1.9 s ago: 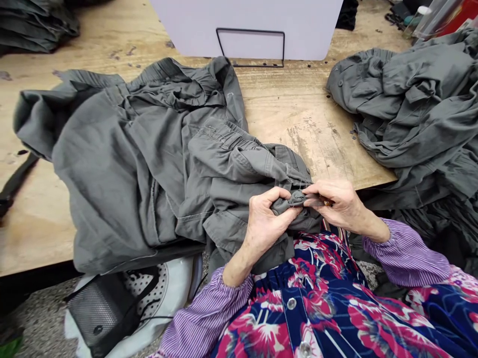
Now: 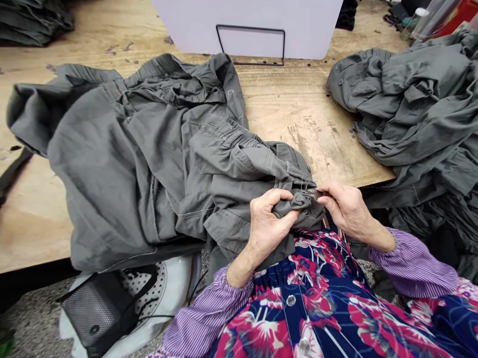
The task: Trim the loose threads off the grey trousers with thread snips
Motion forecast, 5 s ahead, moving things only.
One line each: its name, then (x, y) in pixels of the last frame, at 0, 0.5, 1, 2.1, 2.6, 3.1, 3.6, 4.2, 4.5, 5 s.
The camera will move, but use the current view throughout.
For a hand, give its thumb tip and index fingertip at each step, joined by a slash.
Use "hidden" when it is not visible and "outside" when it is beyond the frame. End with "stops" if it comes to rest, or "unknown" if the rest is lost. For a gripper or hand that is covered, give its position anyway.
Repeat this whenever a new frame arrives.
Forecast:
grey trousers: (254, 192) (253, 190) (254, 192) (258, 188) (260, 194) (260, 194) (260, 195) (261, 186) stops
thread snips: (317, 192) (312, 194) (362, 153) (392, 134) (296, 179) (290, 179) (275, 183) (305, 199) (301, 218) (307, 218)
left hand: (295, 208)/(294, 203) (291, 212)/(296, 207) (238, 201)/(236, 195) (210, 156)/(191, 169) (259, 175)/(254, 177) (261, 178)/(256, 188) (259, 181)/(256, 188) (272, 238)/(279, 249) (280, 242)/(280, 254) (285, 230)/(292, 221)
right hand: (318, 199)/(316, 195) (314, 196)/(316, 200) (343, 152)/(338, 164) (365, 131)/(355, 126) (276, 181)/(276, 174) (277, 187)/(279, 175) (273, 187)/(275, 188) (296, 220)/(292, 202) (287, 220)/(293, 225) (291, 227)/(300, 232)

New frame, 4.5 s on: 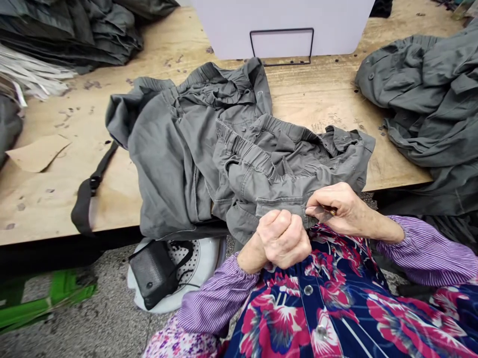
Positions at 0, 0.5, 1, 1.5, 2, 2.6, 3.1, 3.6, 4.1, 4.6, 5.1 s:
grey trousers: (288, 179) (287, 179) (286, 178) (284, 176) (291, 188) (289, 184) (282, 177) (284, 182) (278, 186) (292, 186) (301, 186)
thread snips: (323, 210) (329, 211) (315, 221) (306, 221) (308, 212) (308, 180) (292, 187) (283, 158) (272, 154) (320, 161) (326, 169)
left hand: (301, 231)/(300, 242) (306, 220)/(313, 212) (301, 232)/(310, 231) (299, 229)/(305, 227) (292, 182)/(289, 185) (280, 185)/(285, 189) (280, 189)/(285, 195) (225, 170)/(211, 163) (242, 176)/(236, 165) (278, 190)/(285, 186) (289, 184)/(297, 187)
right hand: (309, 211)/(314, 216) (313, 218)/(321, 224) (320, 224)/(322, 217) (317, 223)/(323, 225) (307, 213)/(307, 204) (311, 185)/(315, 183) (295, 187)/(303, 190) (269, 165)/(272, 160) (262, 170)/(268, 164) (299, 173)/(293, 165) (303, 180)/(310, 184)

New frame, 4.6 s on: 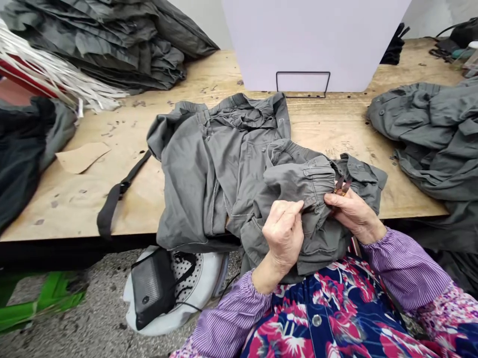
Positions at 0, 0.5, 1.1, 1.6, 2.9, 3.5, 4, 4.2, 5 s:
grey trousers: (314, 207) (321, 208) (316, 203) (317, 204) (315, 210) (316, 207) (317, 209) (319, 207) (328, 217)
thread snips: (341, 186) (346, 194) (327, 200) (343, 178) hidden (319, 196) (318, 199) (326, 188) (364, 184)
left hand: (300, 210)/(308, 207) (311, 205)/(318, 208) (305, 214)/(310, 213) (316, 221)/(316, 214) (313, 209)/(314, 207) (307, 198)/(311, 204) (302, 197)/(305, 202) (301, 196)/(305, 201) (329, 175)/(318, 176)
right hand: (322, 196)/(313, 186) (325, 203)/(330, 206) (331, 207)/(331, 202) (328, 184)/(326, 179) unknown

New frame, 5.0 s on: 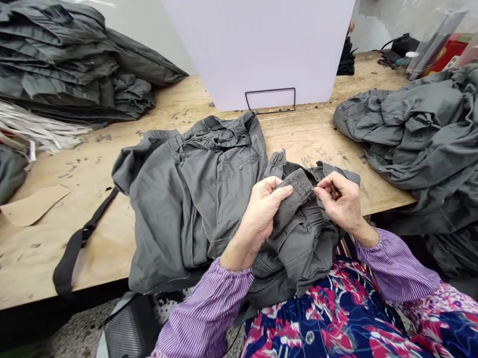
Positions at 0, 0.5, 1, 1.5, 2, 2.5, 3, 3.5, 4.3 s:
thread snips: (332, 191) (316, 210) (311, 204) (319, 196) (314, 201) (317, 206) (320, 206) (315, 203) (336, 207)
left hand: (296, 189)/(287, 191) (298, 198)/(284, 189) (295, 199)/(278, 190) (294, 202)/(287, 190) (298, 206)/(291, 192) (303, 208)/(293, 194) (296, 206)/(284, 193) (305, 211)/(294, 192) (291, 240)/(298, 234)
right hand: (313, 191)/(317, 192) (311, 208)/(311, 215) (313, 209)/(314, 203) (317, 204)/(318, 199) (314, 206)/(316, 204) (314, 201)/(313, 207) (319, 214)/(319, 201) (320, 208)/(319, 206) (324, 215)/(321, 202)

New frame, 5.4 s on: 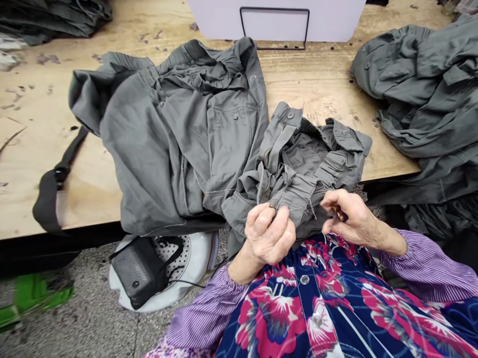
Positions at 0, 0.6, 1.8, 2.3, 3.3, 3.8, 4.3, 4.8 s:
thread snips: (336, 211) (333, 201) (327, 203) (333, 210) (319, 214) (329, 201) (311, 207) (320, 220)
left hand: (288, 225)/(292, 227) (309, 224)/(307, 214) (292, 228)/(297, 227) (296, 221)/(303, 223) (296, 222)/(304, 227) (298, 224)/(301, 230) (293, 223)/(297, 228) (293, 223)/(298, 227)
right hand: (324, 219)/(326, 211) (314, 207)/(320, 199) (320, 215)/(316, 199) (318, 207)/(319, 211) (323, 218)/(323, 217) (315, 208)/(317, 216) (315, 216)/(314, 208) (322, 226)/(319, 219)

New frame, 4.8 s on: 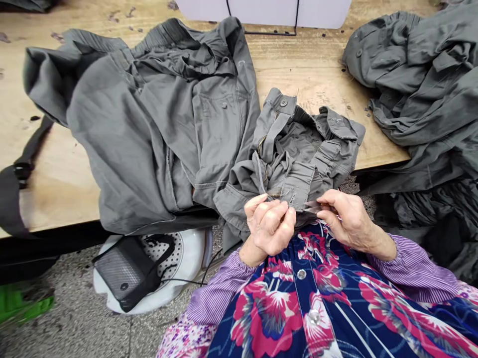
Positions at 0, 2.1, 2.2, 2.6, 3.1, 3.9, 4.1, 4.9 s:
grey trousers: (291, 164) hidden (250, 122) (262, 172) (264, 170) (273, 167) (278, 167) (268, 172)
thread snips: (315, 207) hidden (446, 2) (342, 174) (351, 149) (340, 98) (333, 109) (351, 140)

